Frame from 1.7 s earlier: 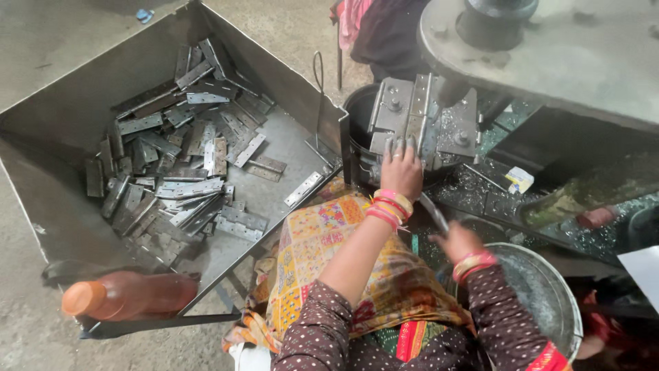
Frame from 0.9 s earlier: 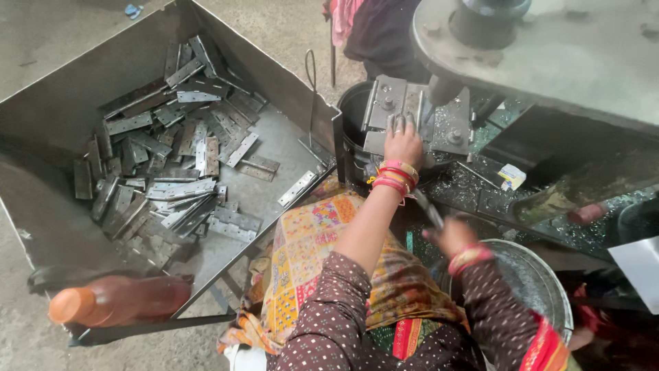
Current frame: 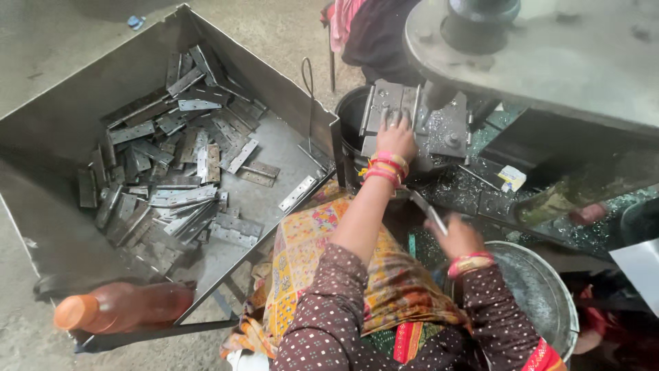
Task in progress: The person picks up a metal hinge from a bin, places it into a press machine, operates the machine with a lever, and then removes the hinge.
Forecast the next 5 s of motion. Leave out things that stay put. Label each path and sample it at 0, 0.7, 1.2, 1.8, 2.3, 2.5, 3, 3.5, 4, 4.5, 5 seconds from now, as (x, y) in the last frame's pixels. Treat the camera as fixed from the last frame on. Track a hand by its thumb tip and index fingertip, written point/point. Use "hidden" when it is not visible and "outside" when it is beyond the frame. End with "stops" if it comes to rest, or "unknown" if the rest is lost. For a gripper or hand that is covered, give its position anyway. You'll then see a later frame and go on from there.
metal press lever: (428, 211) (433, 211) (433, 208) (426, 219) (427, 215) (429, 214) (428, 216) (429, 222) (448, 206) stops
steel hinge: (412, 105) (418, 135) (398, 141) (417, 134) (413, 120) (412, 115) (414, 103) (413, 100) (424, 96) stops
left hand: (410, 139)/(409, 125) (416, 151)/(415, 141) (411, 173)/(388, 147) (417, 159)/(409, 145) (407, 148)/(407, 137) (406, 153)/(408, 145) (409, 138)/(411, 125) (411, 129)/(411, 127) (251, 186)/(250, 181) (191, 195)/(196, 181) (195, 197)/(197, 179)
right hand: (428, 227)/(448, 225) (447, 197)/(465, 194) (445, 197)/(458, 195) (422, 240)/(443, 239) (426, 236)/(445, 232) (427, 240)/(445, 237) (428, 239)/(444, 236) (430, 245)/(447, 245) (449, 227)/(472, 234) (451, 230)/(470, 235) (451, 233)/(471, 238)

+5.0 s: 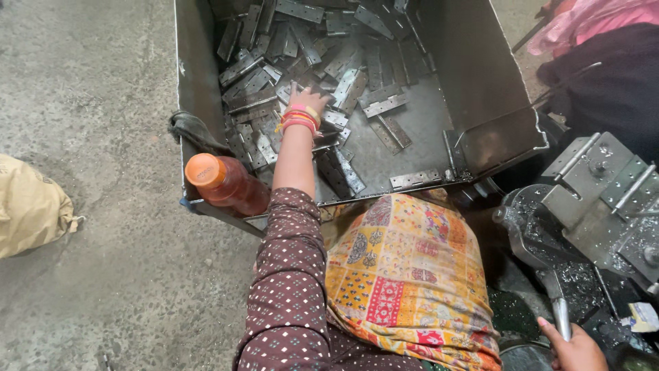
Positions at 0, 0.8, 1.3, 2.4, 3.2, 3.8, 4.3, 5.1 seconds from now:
metal press lever: (556, 299) (549, 289) (545, 289) (544, 288) (536, 287) (535, 282) (532, 280) (545, 287)
steel hinge: hidden (496, 147) (613, 212) (614, 219) (618, 203) (626, 200) (632, 186) (603, 213)
left hand: (317, 114)/(329, 97) (468, 158)/(476, 151) (573, 232)/(596, 216) (585, 249)/(598, 229) (591, 223)/(594, 210) (591, 229)/(595, 217) (597, 217)/(597, 208) (576, 243)/(580, 228)
right hand: (539, 318)/(552, 335) (536, 307)/(546, 318) (530, 304)/(541, 316) (528, 302)/(545, 313) (516, 307)/(537, 312) (516, 301)/(536, 308) (511, 302)/(533, 308) (533, 301)/(548, 313)

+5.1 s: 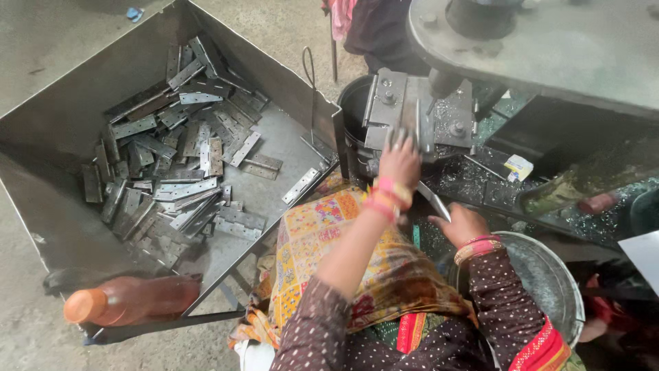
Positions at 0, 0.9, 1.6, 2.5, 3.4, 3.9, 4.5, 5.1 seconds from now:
metal press lever: (433, 201) (433, 198) (436, 203) (429, 209) (426, 213) (431, 213) (443, 195) (446, 201)
steel hinge: (417, 124) (409, 128) (422, 127) (419, 125) (417, 102) (426, 88) (418, 88) (418, 88)
left hand: (417, 157)/(415, 144) (416, 149)/(399, 127) (422, 155)/(413, 137) (412, 155)/(408, 139) (416, 134)/(413, 125) (420, 120)/(418, 111) (291, 173)/(288, 152) (185, 210)/(190, 212)
right hand: (431, 218)/(452, 218) (428, 216)/(448, 215) (429, 220)/(449, 218) (428, 232)/(444, 228) (426, 234)/(442, 233) (432, 233)/(447, 232) (442, 217)/(462, 224) (445, 222)/(465, 228)

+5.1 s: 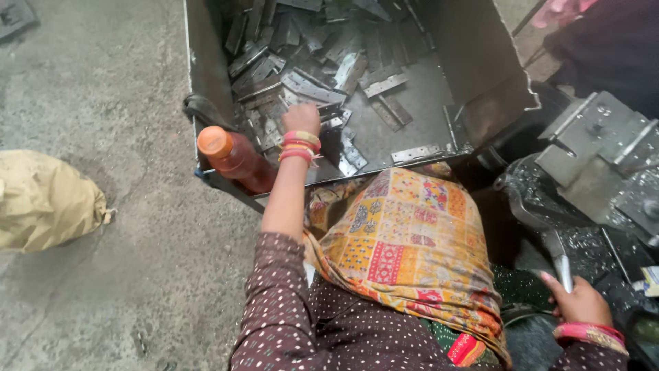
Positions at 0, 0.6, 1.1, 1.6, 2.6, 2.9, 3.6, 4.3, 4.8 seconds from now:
metal press lever: (558, 258) (541, 254) (537, 254) (535, 251) (538, 251) (524, 254) (534, 246) (520, 256) (551, 249)
steel hinge: (295, 101) (571, 158) (586, 188) (599, 177) (608, 161) (611, 155) (623, 143) (620, 139) (601, 171)
left hand: (310, 110)/(311, 114) (542, 172)/(563, 148) (553, 217)/(568, 200) (578, 202)/(574, 183) (586, 187)/(581, 173) (581, 189)/(580, 175) (592, 170)/(594, 159) (587, 165)/(585, 159) (570, 204)/(575, 189)
right hand: (544, 275)/(557, 292) (527, 267)/(543, 279) (523, 266)/(538, 279) (519, 267)/(536, 279) (519, 268)/(538, 279) (506, 271)/(524, 281) (515, 266)/(536, 278) (508, 273)/(521, 281) (561, 259)/(579, 265)

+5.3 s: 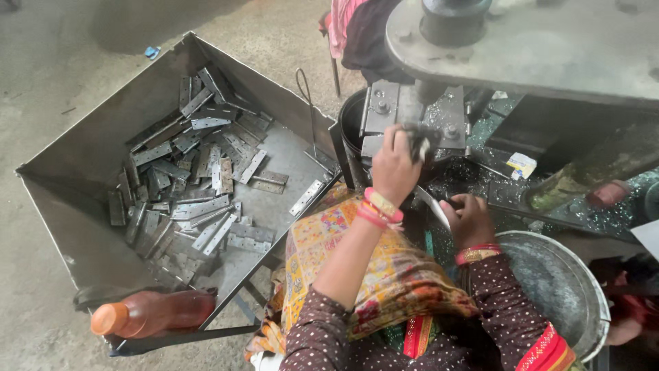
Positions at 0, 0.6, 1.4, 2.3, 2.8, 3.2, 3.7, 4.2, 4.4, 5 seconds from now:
metal press lever: (432, 205) (435, 204) (433, 220) (434, 201) (434, 209) (435, 203) (433, 214) (434, 213) (436, 209) (439, 203)
steel hinge: (418, 138) (408, 143) (411, 132) (410, 115) (410, 110) (409, 105) stops
left hand: (416, 150)/(409, 137) (415, 168)/(398, 150) (411, 153)/(407, 139) (412, 146)/(407, 135) (411, 141)/(409, 134) (410, 134)/(410, 122) (409, 130)/(407, 123) (407, 127)/(408, 123) (407, 127)/(408, 123) (359, 168)/(357, 156)
right hand: (443, 204)/(457, 200) (432, 220)/(453, 219) (433, 240)/(448, 234) (435, 231)/(454, 224) (433, 233)/(453, 226) (434, 232)/(456, 225) (433, 236)/(448, 231) (435, 235)/(454, 233) (434, 235)/(455, 228) (436, 221)/(459, 228)

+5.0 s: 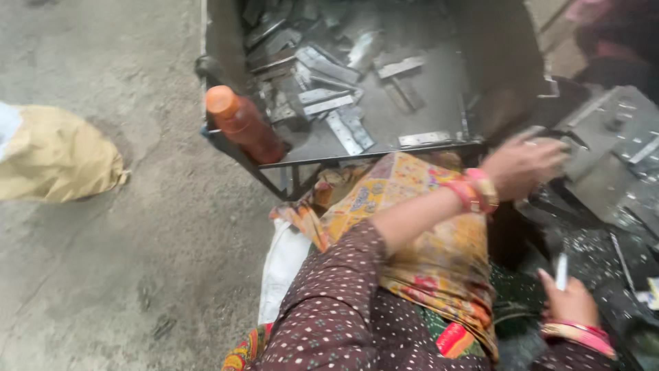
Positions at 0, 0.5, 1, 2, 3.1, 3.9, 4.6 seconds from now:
metal press lever: (559, 263) (575, 273) (570, 272) (562, 262) (551, 263) (543, 265) (578, 273)
steel hinge: hidden hidden (401, 104) (641, 186) (654, 168) outside (625, 218)
left hand: (540, 170)/(549, 158) (338, 117)/(341, 96) (399, 120)/(407, 110) (628, 212)/(625, 187) (617, 196)/(618, 185) (636, 175)/(639, 167) (590, 232)/(610, 219)
right hand: (539, 273)/(551, 297) (555, 287)/(566, 308) (550, 282)/(557, 297) (540, 279)/(559, 294) (531, 280)/(553, 291) (523, 281)/(541, 293) (597, 279)/(617, 287)

